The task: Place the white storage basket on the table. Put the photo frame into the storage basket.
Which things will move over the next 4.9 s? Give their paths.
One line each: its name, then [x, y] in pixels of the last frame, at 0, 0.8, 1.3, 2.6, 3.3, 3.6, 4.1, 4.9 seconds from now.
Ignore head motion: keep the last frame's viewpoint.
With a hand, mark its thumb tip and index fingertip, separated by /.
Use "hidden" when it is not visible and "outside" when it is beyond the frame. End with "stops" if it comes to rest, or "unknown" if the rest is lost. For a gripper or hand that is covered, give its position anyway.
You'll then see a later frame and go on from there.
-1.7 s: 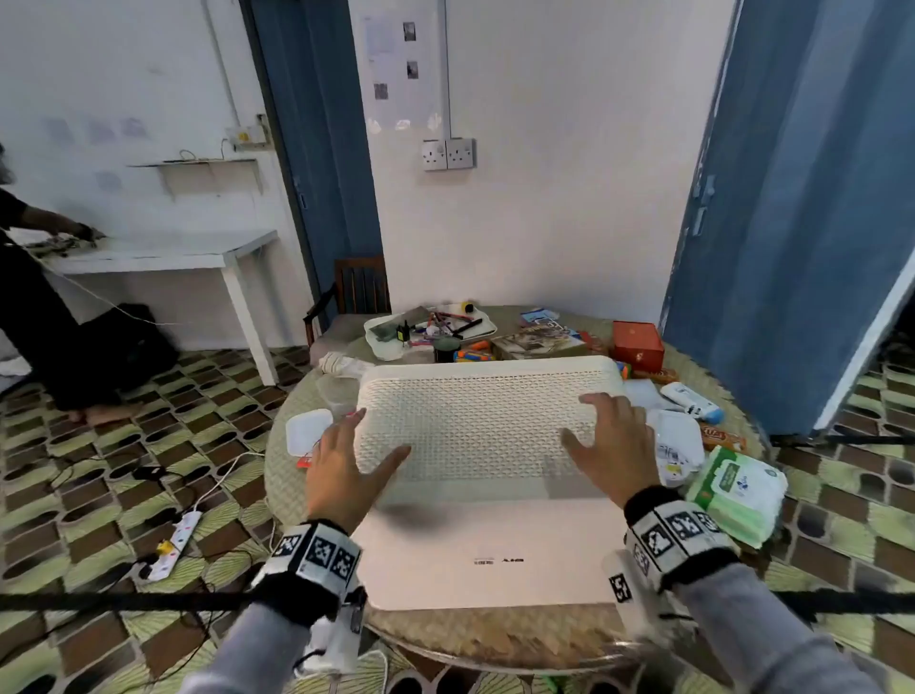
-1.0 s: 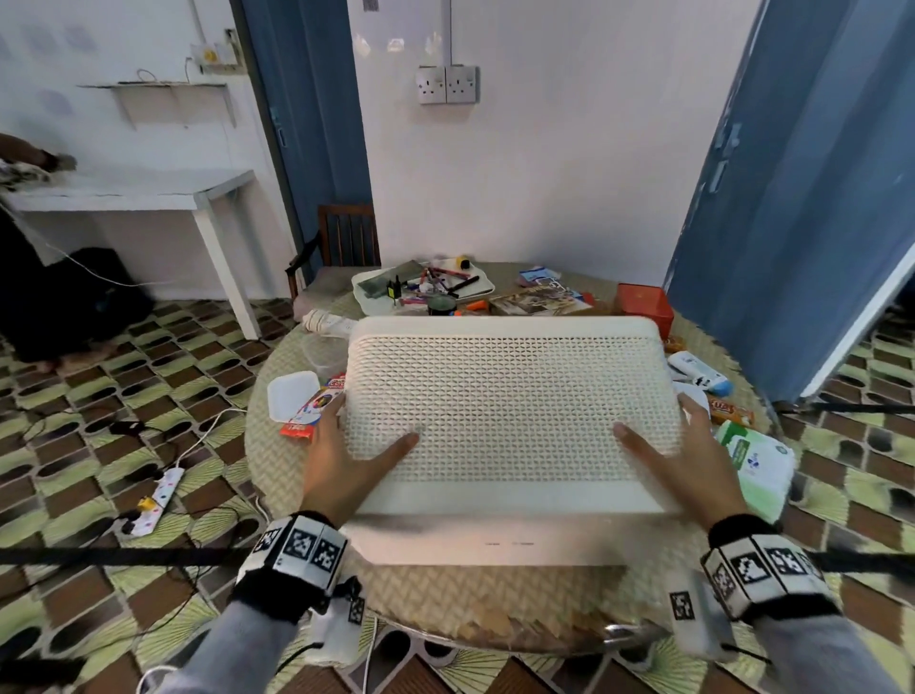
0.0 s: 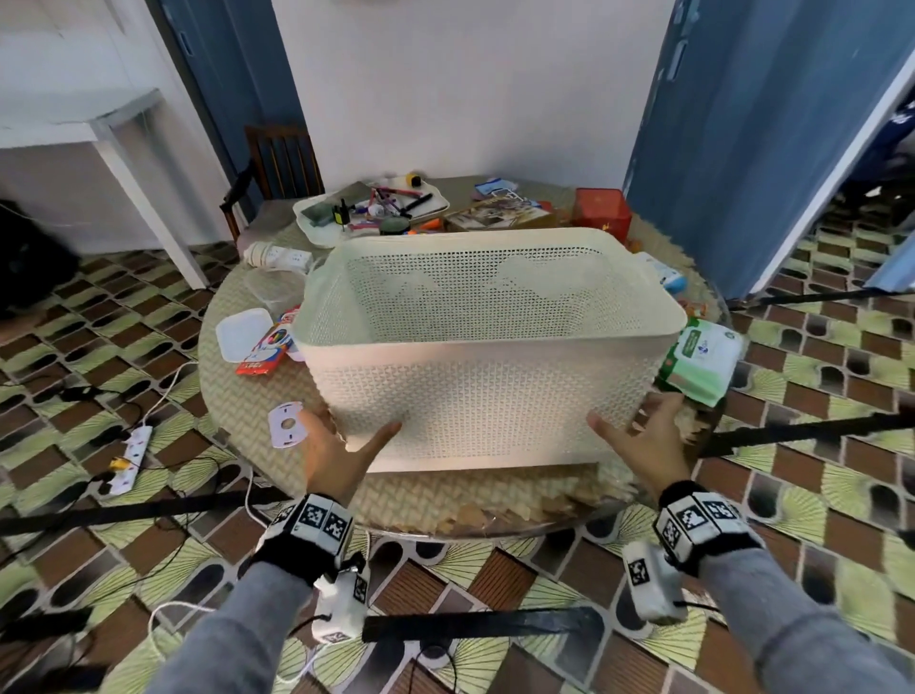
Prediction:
white perforated storage basket: [486, 351] [483, 353] [450, 395] stops
left hand: [397, 420]/[332, 407] [381, 413]/[321, 394] [499, 492]/[448, 441] [854, 440]/[827, 416] [786, 310]/[766, 300] [754, 277]/[730, 272] [686, 246]/[665, 245] [596, 219]/[574, 224]
right hand: [589, 410]/[639, 392] [601, 402]/[654, 380] [619, 459]/[654, 420] outside [846, 315]/[843, 309] [801, 279]/[791, 274] [718, 233]/[702, 230] [605, 206]/[595, 205]

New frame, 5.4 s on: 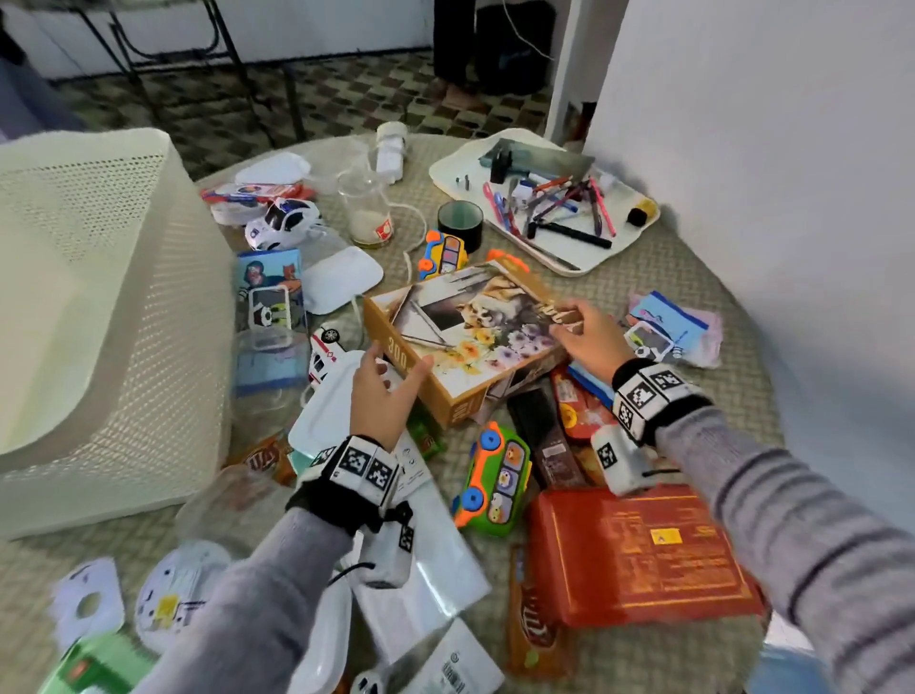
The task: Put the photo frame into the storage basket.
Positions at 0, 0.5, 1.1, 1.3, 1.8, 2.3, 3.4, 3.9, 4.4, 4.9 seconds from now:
photo frame box with dog picture: [469, 332] [472, 334] [461, 327] [446, 345] [321, 447] [182, 632] outside outside outside outside
left hand: [429, 356]/[381, 341] [441, 356]/[388, 348] [373, 397]/[343, 356] [345, 424]/[319, 379] [184, 488]/[170, 421] outside/[66, 526] outside outside outside outside
right hand: [550, 330]/[555, 313] [537, 307]/[556, 304] [542, 304]/[565, 279] [532, 329]/[553, 292] [399, 496]/[484, 410] outside/[382, 656] outside outside outside outside

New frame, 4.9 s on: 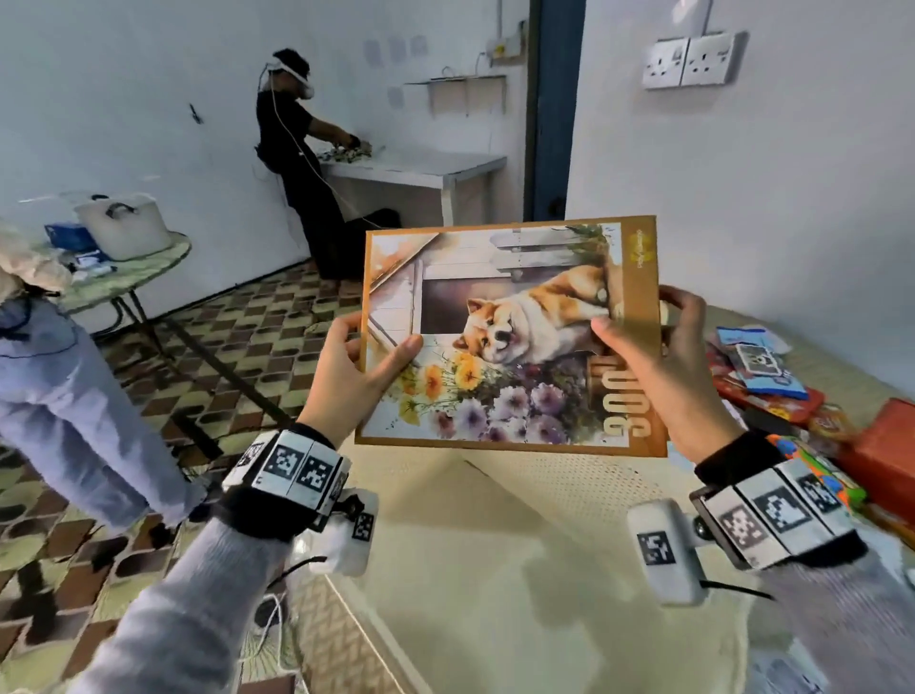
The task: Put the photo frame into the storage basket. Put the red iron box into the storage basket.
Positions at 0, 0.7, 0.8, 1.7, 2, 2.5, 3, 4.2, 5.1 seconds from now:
photo frame box with dog picture: [510, 336] [526, 423] [526, 436] [500, 538] [513, 575] [519, 585] [518, 584] [542, 610] [542, 610]
left hand: [417, 342]/[378, 319] [487, 390]/[464, 341] [492, 398]/[469, 350] [482, 495]/[477, 451] [494, 530]/[489, 485] [484, 549]/[495, 500] [480, 549]/[490, 501] [746, 658]/[802, 629] unknown
right hand: [602, 322]/[649, 290] [612, 417]/[699, 418] [609, 428]/[700, 436] [586, 546]/[659, 579] [591, 599]/[658, 617] [570, 614]/[657, 603] [581, 611]/[649, 596] outside unknown

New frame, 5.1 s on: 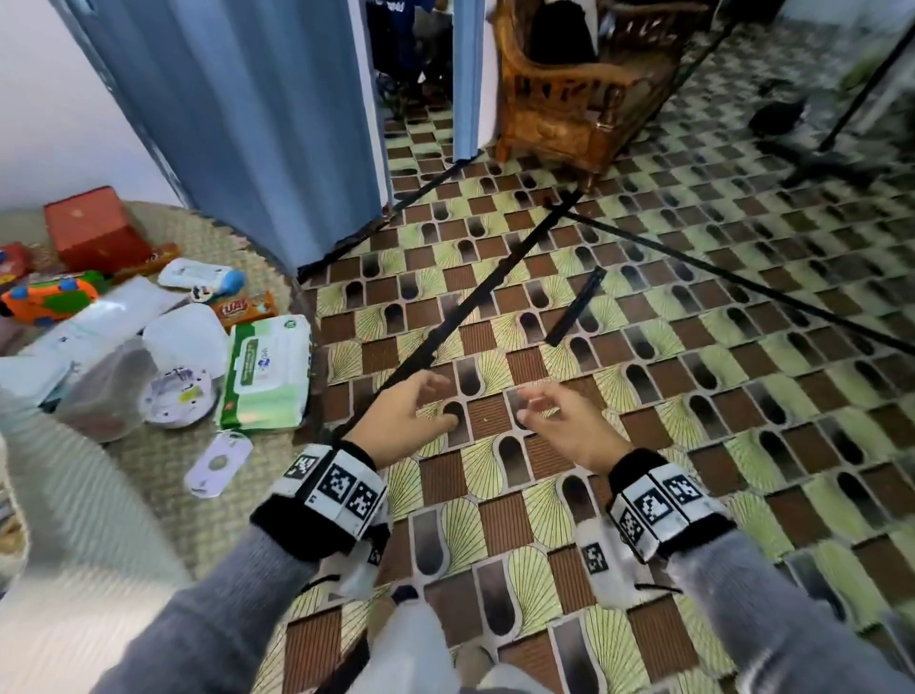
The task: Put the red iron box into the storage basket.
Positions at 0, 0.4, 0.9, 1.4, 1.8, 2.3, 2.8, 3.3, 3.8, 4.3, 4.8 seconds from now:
red tin box: [96, 230] [96, 230] [96, 230] [96, 230] [96, 230] [96, 230] [96, 230] [96, 230] [96, 224] [78, 203] [54, 176]
left hand: [456, 415]/[450, 382] [445, 394]/[439, 373] [412, 330]/[402, 319] [390, 303]/[376, 300] [360, 261]/[344, 259] [274, 216]/[257, 217] [190, 209]/[166, 211] [122, 212]/[93, 231] [97, 220]/[64, 263] [93, 206]/[49, 232] [71, 194]/[68, 210]
right hand: [516, 411]/[512, 391] [514, 384]/[511, 373] [483, 314]/[479, 310] [437, 263]/[433, 261] [396, 221]/[390, 221] [299, 190]/[291, 190] [207, 189]/[196, 192] [117, 181]/[94, 179] [86, 210]/[54, 205] [74, 197]/[24, 190] [50, 163]/[26, 171]

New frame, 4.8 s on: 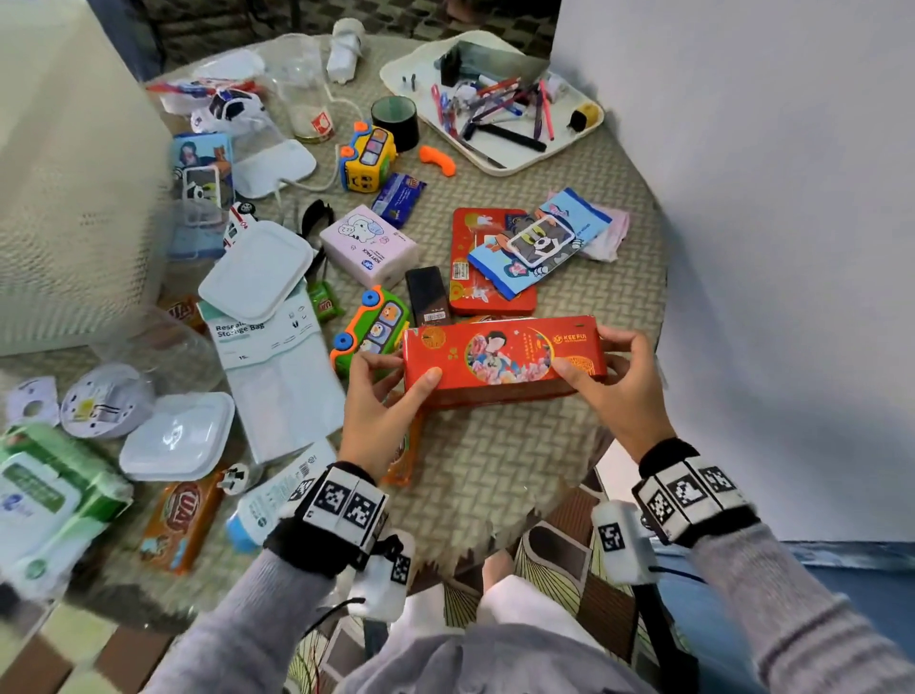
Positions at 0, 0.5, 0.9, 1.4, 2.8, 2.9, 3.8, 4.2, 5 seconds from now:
red tin box: [503, 361] [509, 389] [520, 397] [524, 409] stops
red tin lid with piano and rabbit design: [492, 262] [492, 262] [492, 262] [492, 262] [475, 258] [468, 268] [463, 366] [454, 320] [525, 401]
left hand: [432, 372]/[400, 362] [457, 426]/[419, 377] [469, 452]/[435, 394] [457, 368]/[427, 329] [448, 274]/[430, 261] [438, 293]/[421, 279] [389, 328]/[356, 306] [384, 329]/[355, 318] [448, 402]/[439, 408]
right hand: [555, 362]/[596, 331] [555, 415]/[584, 374] [561, 420]/[594, 370] [566, 352]/[595, 321] [494, 285]/[513, 273] [492, 301]/[505, 284] [535, 366]/[512, 332] [534, 345]/[544, 326] [606, 389]/[606, 383]

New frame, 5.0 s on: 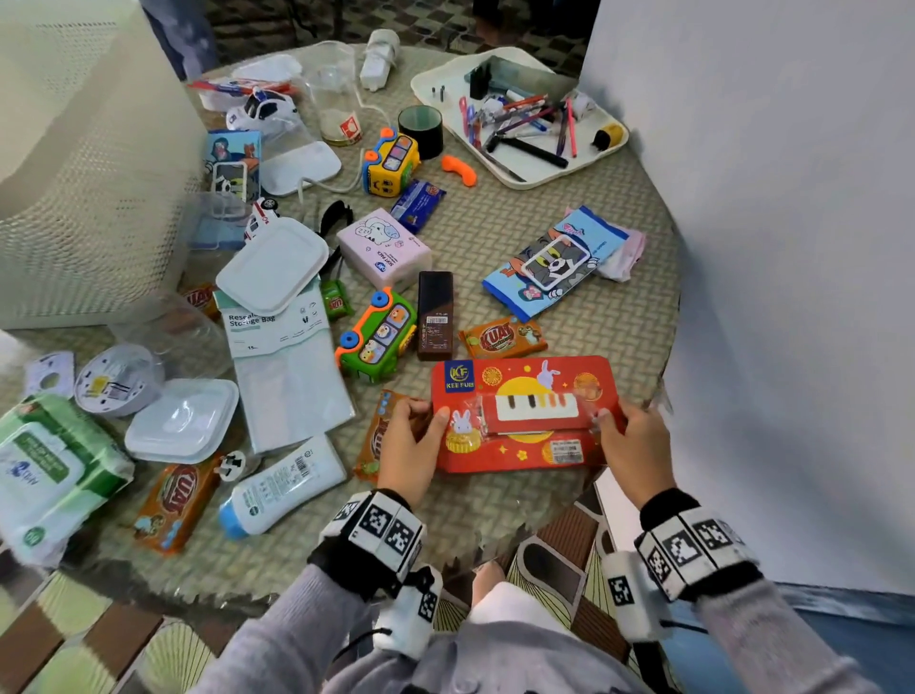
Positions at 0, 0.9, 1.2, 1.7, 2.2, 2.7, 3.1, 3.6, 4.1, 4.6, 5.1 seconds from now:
red tin box: [525, 426] [515, 423] [516, 423] [515, 425] [516, 422] [488, 383] [384, 389] [302, 421] [98, 583] outside outside
red tin lid with piano and rabbit design: [525, 414] [515, 417] [516, 417] [515, 419] [517, 415] [487, 374] [377, 379] [293, 409] [68, 584] outside outside
left hand: [447, 408]/[437, 413] [446, 388]/[430, 384] [444, 388]/[429, 385] [454, 389]/[427, 387] [460, 425]/[436, 420] [423, 371]/[403, 361] [325, 363]/[315, 357] [248, 375]/[255, 347] [58, 508]/[67, 462] outside outside
right hand: [607, 408]/[609, 402] [580, 368]/[576, 378] [579, 368]/[575, 378] [578, 371]/[581, 374] [573, 395]/[578, 395] [571, 367]/[578, 366] [476, 388]/[494, 394] [402, 427]/[437, 432] [215, 625]/[267, 619] outside/[55, 674] outside

